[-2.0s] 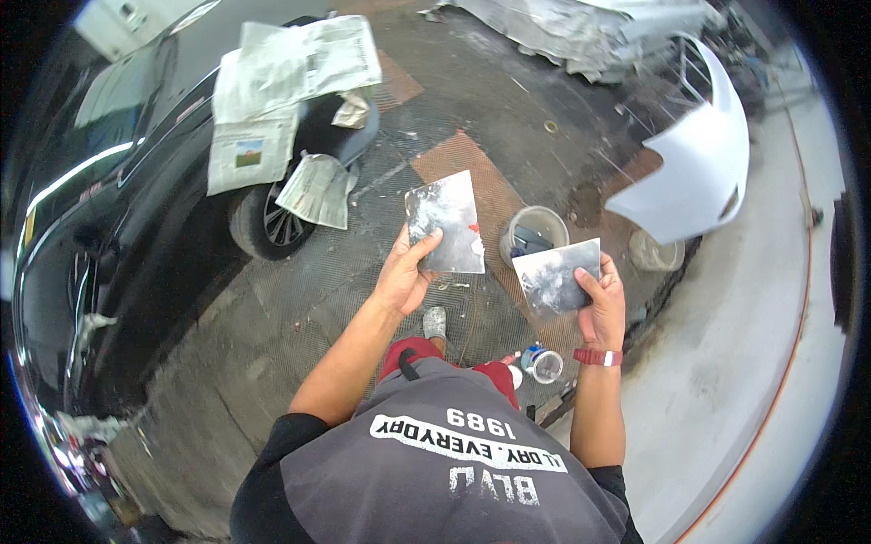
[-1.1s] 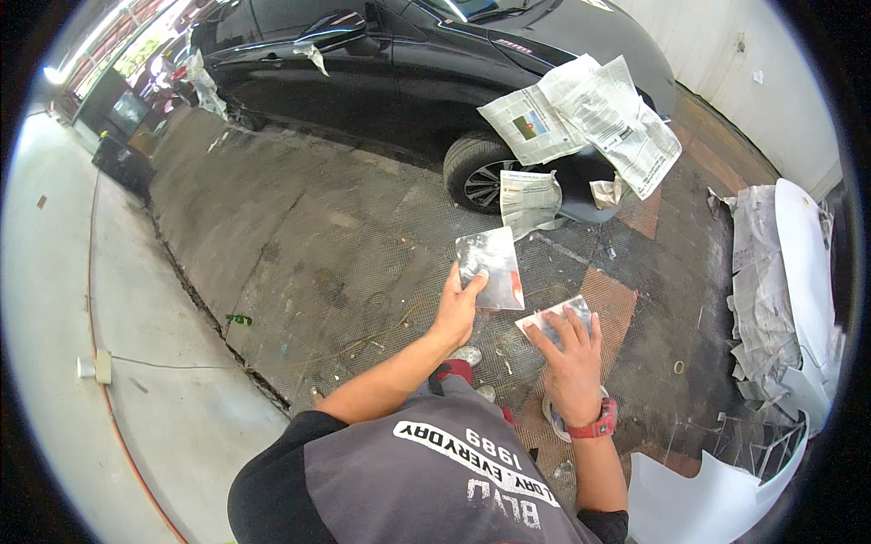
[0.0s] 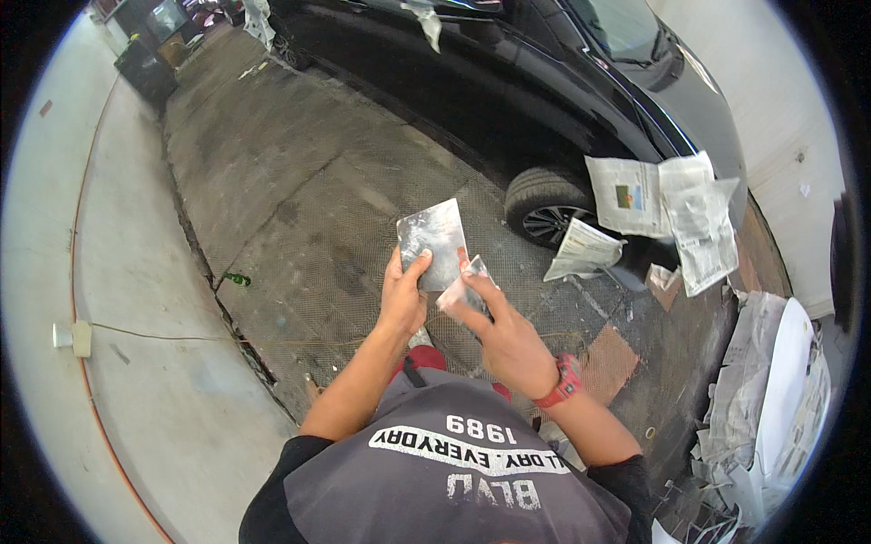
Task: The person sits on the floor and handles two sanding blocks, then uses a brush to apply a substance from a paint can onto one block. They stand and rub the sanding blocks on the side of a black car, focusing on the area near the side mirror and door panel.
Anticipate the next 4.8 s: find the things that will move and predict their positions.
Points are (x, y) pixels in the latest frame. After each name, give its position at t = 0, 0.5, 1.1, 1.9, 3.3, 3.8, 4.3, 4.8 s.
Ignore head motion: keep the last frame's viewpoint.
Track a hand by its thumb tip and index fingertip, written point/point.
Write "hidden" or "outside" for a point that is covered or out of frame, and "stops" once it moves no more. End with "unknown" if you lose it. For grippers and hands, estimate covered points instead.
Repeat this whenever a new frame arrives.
metal putty spreader with red hardener smear: (433, 245) (356, 161) (335, 109) (379, 80) (330, 72) (334, 69) (319, 71) (319, 85)
plain metal putty spreader: (467, 290) (404, 187) (392, 97) (413, 83) (346, 68) (351, 66) (334, 66) (336, 79)
small scrap of masking newspaper: (427, 24) (427, 24) (427, 24) (427, 24) (429, 23) (419, 18) (375, 54) (517, 194)
left hand: (426, 253)/(425, 236) (348, 166)/(346, 158) (333, 108)/(326, 108) (371, 78)/(379, 83) (320, 69)/(328, 72) (325, 66)/(332, 69) (311, 69)/(316, 73) (312, 84)/(321, 87)
right hand: (489, 329)/(459, 301) (410, 184)/(407, 164) (390, 115)/(370, 106) (410, 85)/(419, 87) (442, 32)/(454, 19) (422, 25)/(425, 27) (380, 62)/(382, 62) (487, 213)/(488, 225)

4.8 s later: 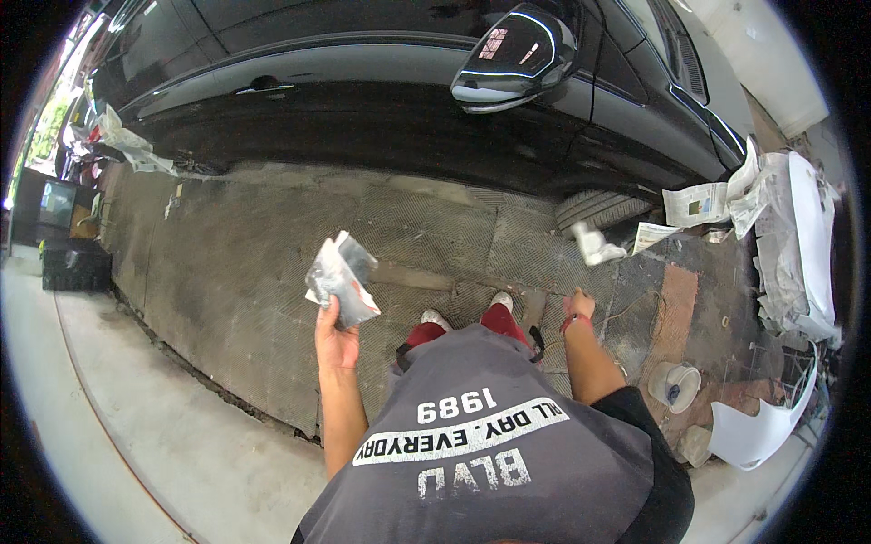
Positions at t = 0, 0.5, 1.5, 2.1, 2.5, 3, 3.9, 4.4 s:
metal putty spreader with red hardener smear: (340, 286) (442, 278) (491, 273) (494, 275) (507, 273) (543, 314) (501, 274) (556, 261)
plain metal putty spreader: (354, 260) (502, 249) (557, 283) (547, 320) (568, 307) (599, 302) (557, 284) (577, 276)
left hand: (335, 296)/(340, 281) (426, 288)/(434, 270) (488, 285)/(477, 265) (491, 285)/(482, 265) (505, 284)/(499, 263) (530, 306)/(530, 285) (496, 280)/(487, 259) (564, 280)/(545, 250)
right hand: (576, 280)/(576, 284) (499, 250)/(505, 228) (560, 315)/(541, 294) (568, 341)/(547, 332) (571, 316)/(565, 281) (603, 292)/(595, 265) (571, 306)/(558, 276) (575, 293)/(571, 279)

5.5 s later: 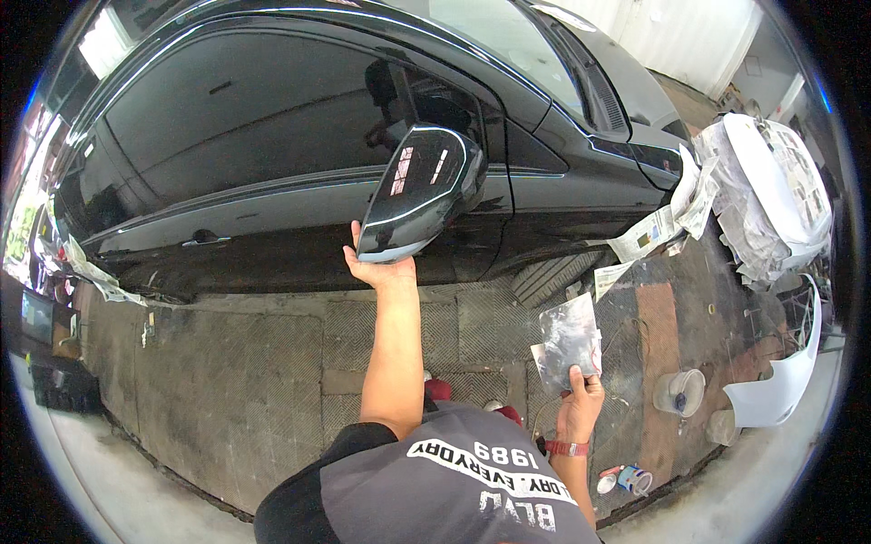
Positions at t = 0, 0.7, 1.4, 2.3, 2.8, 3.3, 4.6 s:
metal putty spreader with red hardener smear: (572, 337) (570, 345) (560, 339) (402, 339) (433, 416) (389, 388) (418, 299)
plain metal putty spreader: (553, 364) (547, 369) (541, 365) (483, 364) (482, 412) (421, 432) (462, 314)
black car side mirror: (422, 190) (410, 168) (417, 160) (406, 164) stops
left hand: (343, 247)/(354, 215) (330, 194)/(343, 169) (333, 197)/(352, 171) (384, 331)/(396, 318) (417, 406)/(415, 380) (379, 400)/(374, 376) (410, 299)/(405, 287)
right hand: (575, 367)/(577, 361) (570, 376)/(572, 370) (565, 369)/(566, 360) (489, 361)/(501, 334) (489, 431)/(481, 411) (429, 460)/(416, 441) (468, 325)/(460, 295)

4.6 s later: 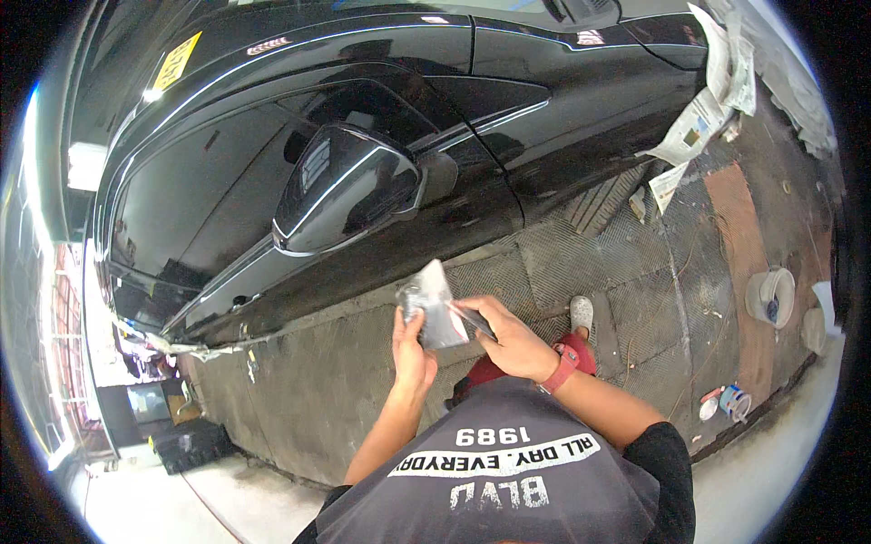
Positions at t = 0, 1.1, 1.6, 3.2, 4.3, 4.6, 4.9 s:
metal putty spreader with red hardener smear: (431, 306) (426, 349) (412, 374) (344, 383) (320, 329) (316, 339) (289, 327)
plain metal putty spreader: (472, 320) (508, 306) (462, 318) (367, 365) (342, 345) (340, 353) (308, 368)
left hand: (420, 312)/(415, 296) (421, 357)/(395, 353) (403, 382)/(385, 374) (329, 384)/(327, 366) (308, 329)/(310, 312) (303, 338)/(303, 317) (280, 330)/(280, 314)
right hand: (483, 328)/(465, 299) (527, 336)/(496, 339) (486, 345)/(451, 344) (358, 355)/(358, 341) (350, 369)/(329, 345) (346, 373)/(327, 349) (317, 392)/(296, 375)

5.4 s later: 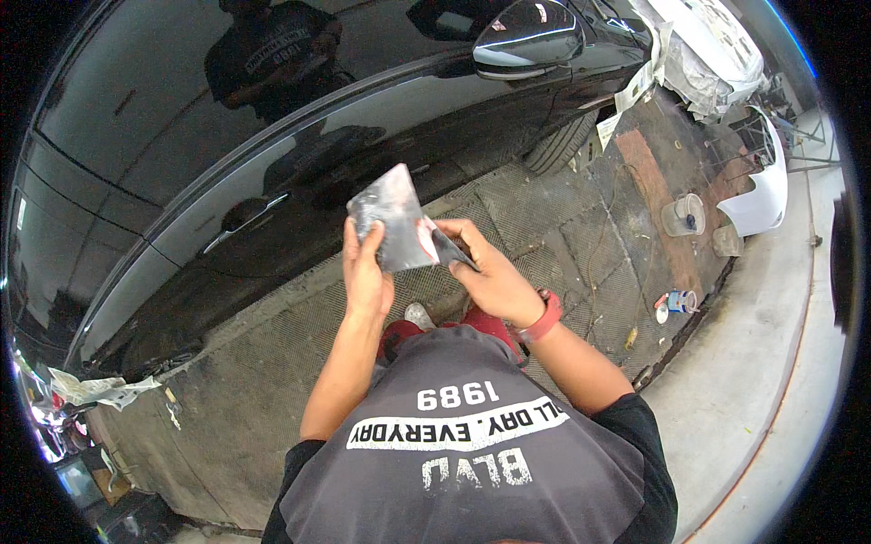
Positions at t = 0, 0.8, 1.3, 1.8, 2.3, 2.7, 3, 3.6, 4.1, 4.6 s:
metal putty spreader with red hardener smear: (392, 220) (364, 210) (385, 207) (359, 208) (396, 218) (403, 225) (416, 235) (371, 210) (383, 224) (357, 218)
plain metal putty spreader: (450, 246) (441, 237) (461, 225) (432, 248) (447, 229) (475, 227) (481, 215) (445, 263) (469, 248) (441, 232)
left hand: (379, 224)/(372, 205) (351, 211)/(338, 197) (379, 211)/(364, 194) (343, 211)/(334, 199) (379, 215)/(377, 197) (382, 220)/(383, 199) (401, 235)/(405, 224) (357, 215)/(346, 202) (368, 227)/(365, 204) (341, 220)/(324, 204)
right hand: (456, 264)/(440, 221) (459, 275)/(417, 260) (474, 255)/(438, 231) (451, 284)/(405, 267) (454, 249)/(434, 208) (477, 222)/(465, 204) (495, 205)/(482, 191) (449, 256)/(438, 239) (471, 244)/(468, 223) (439, 275)/(405, 256)

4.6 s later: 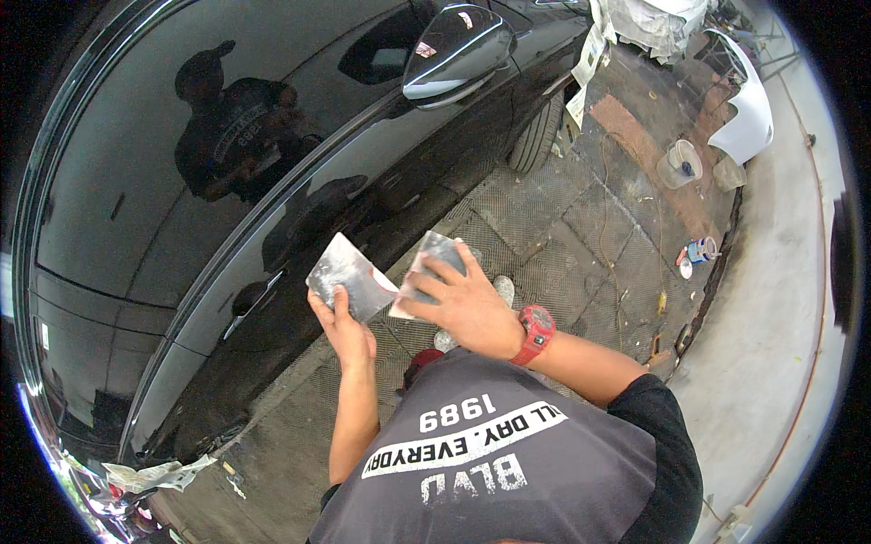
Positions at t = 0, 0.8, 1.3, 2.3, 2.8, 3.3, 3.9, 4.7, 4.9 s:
metal putty spreader with red hardener smear: (351, 279) (367, 269) (367, 272) (373, 278) (362, 272) (388, 275) (366, 279) (352, 270) (378, 282)
plain metal putty spreader: (427, 276) (439, 260) (435, 253) (440, 274) (452, 283) (442, 239) (436, 251) (395, 298) (418, 255)
left hand: (336, 285)/(319, 273) (359, 279)/(338, 260) (353, 279)/(336, 257) (358, 284)/(349, 271) (345, 278)/(335, 257) (371, 278)/(357, 257) (350, 279)/(336, 264) (342, 278)/(330, 263) (365, 282)/(359, 263)
right hand: (435, 316)/(399, 308) (431, 301)/(400, 286) (447, 277)/(419, 250) (452, 262)/(434, 250) (449, 267)/(440, 252) (441, 272)/(409, 253) (450, 279)/(411, 260) (431, 318)/(388, 304) (457, 283)/(421, 249)

